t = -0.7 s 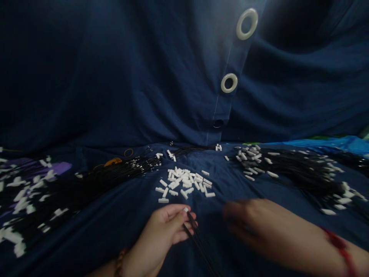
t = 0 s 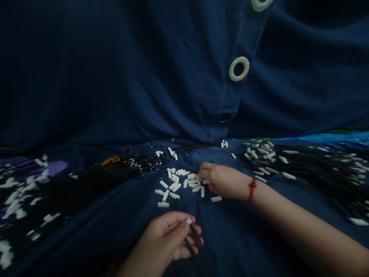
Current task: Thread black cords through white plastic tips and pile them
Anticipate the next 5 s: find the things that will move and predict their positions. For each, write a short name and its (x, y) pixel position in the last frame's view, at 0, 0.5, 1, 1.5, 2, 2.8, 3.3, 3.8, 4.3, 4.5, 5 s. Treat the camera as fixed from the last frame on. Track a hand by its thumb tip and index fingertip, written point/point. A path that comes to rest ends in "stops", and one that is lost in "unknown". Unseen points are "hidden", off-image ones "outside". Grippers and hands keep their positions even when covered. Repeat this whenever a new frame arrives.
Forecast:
black cords with small white connector: (195, 245) (196, 246) (196, 247) (198, 250) (198, 251) (197, 250) (199, 257) (198, 259) (199, 259) (199, 257) (199, 256)
pile of white plastic tips: (184, 184) (191, 185) (190, 185) (184, 184) (188, 185) (188, 181) (188, 184) (189, 194) (198, 195) (194, 192) (193, 186)
left hand: (194, 222)/(195, 221) (193, 220)/(197, 222) (193, 222)/(197, 221) (190, 223)/(197, 223) (192, 221)/(197, 222) (196, 223)/(201, 224) (196, 227)/(202, 228) stops
right hand: (201, 184)/(201, 181) (203, 167)/(202, 167) (200, 183)/(194, 174) (193, 180)/(192, 176) (195, 176)/(196, 174) (153, 189)/(154, 170) (158, 186)/(159, 170) (167, 185)/(169, 178) (220, 214)/(205, 180) (200, 205)/(189, 182) (172, 200)/(169, 184)

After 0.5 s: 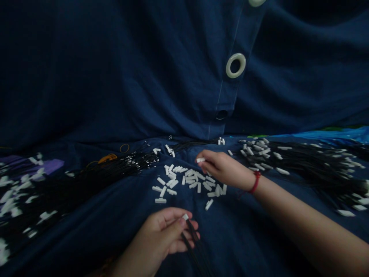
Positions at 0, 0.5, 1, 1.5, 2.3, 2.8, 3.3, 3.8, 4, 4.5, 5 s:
black cords with small white connector: (192, 239) (192, 240) (194, 243) (194, 244) (193, 242) (194, 249) stops
pile of white plastic tips: (188, 182) (187, 181) (181, 180) (185, 181) (185, 177) (186, 180) (186, 189) (196, 189) (192, 187) (191, 181) (204, 188)
left hand: (190, 215)/(193, 216) (189, 216)/(193, 216) (187, 217)/(193, 217) (189, 215)/(194, 217) (192, 218)/(197, 218) (192, 221)/(198, 222) stops
right hand: (199, 163)/(198, 164) (196, 179)/(191, 170) (190, 177)/(189, 173) (192, 172)/(193, 171) (151, 186)/(151, 167) (155, 183)/(156, 168) (165, 181)/(166, 175) (216, 209)/(202, 176) (197, 201)/(186, 179) (169, 196)/(166, 180) (208, 175)/(208, 172)

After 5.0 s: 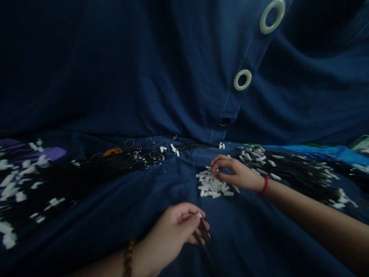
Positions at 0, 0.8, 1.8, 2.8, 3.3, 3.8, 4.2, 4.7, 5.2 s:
black cords with small white connector: (204, 238) (202, 235) (203, 236) (204, 237) (207, 244) (208, 239) (209, 240) (209, 243) (209, 244)
white plastic tip: hidden hidden hidden (227, 190) (229, 187) (211, 213) (209, 209) (210, 213) (205, 217)
left hand: (200, 214)/(206, 217) (201, 214)/(206, 216) (203, 213)/(206, 216) (201, 214)/(206, 217) (207, 222)/(209, 217) (207, 219)/(216, 223) (205, 219)/(212, 225) (206, 220)/(207, 231) (205, 222)/(205, 210)
right hand: (213, 174)/(212, 172) (207, 167)/(207, 168) (212, 169)/(209, 165) (228, 191)/(228, 187) (225, 192)/(226, 192) (213, 209)/(207, 212) (210, 210)/(206, 208) (209, 217)/(205, 214) (207, 218)/(203, 219)

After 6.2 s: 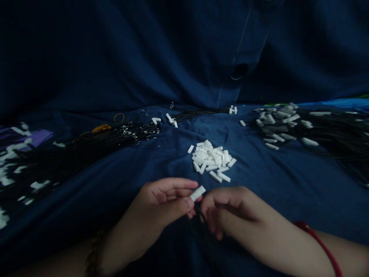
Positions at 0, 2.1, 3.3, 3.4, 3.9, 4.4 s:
left hand: (195, 201)/(198, 186) (191, 193)/(198, 181) (190, 194)/(197, 181) (190, 193)/(197, 181) (193, 195)/(198, 182) (195, 201)/(201, 189)
right hand: (209, 213)/(202, 227) (242, 180)/(230, 176) (221, 200)/(229, 213) (221, 199)/(228, 212) (215, 205)/(220, 215) (211, 206)/(214, 215)

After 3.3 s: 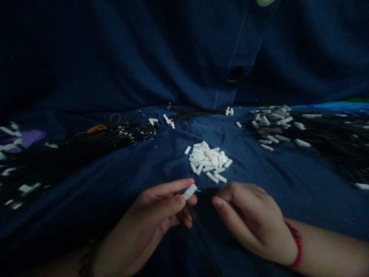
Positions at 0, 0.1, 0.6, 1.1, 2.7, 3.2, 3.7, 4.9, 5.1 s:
left hand: (186, 195)/(193, 182) (186, 195)/(193, 183) (189, 196)/(194, 183) (191, 202)/(197, 190) (188, 194)/(196, 184) (181, 193)/(189, 182) (182, 193)/(191, 182) stops
right hand: (217, 201)/(224, 214) (217, 200)/(224, 213) (211, 206)/(216, 217) (207, 207)/(210, 217) unknown

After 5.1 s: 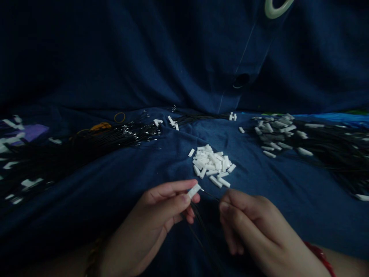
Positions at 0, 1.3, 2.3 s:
right hand: (221, 203)/(226, 235) (229, 209)/(222, 213) (232, 241)/(195, 233)

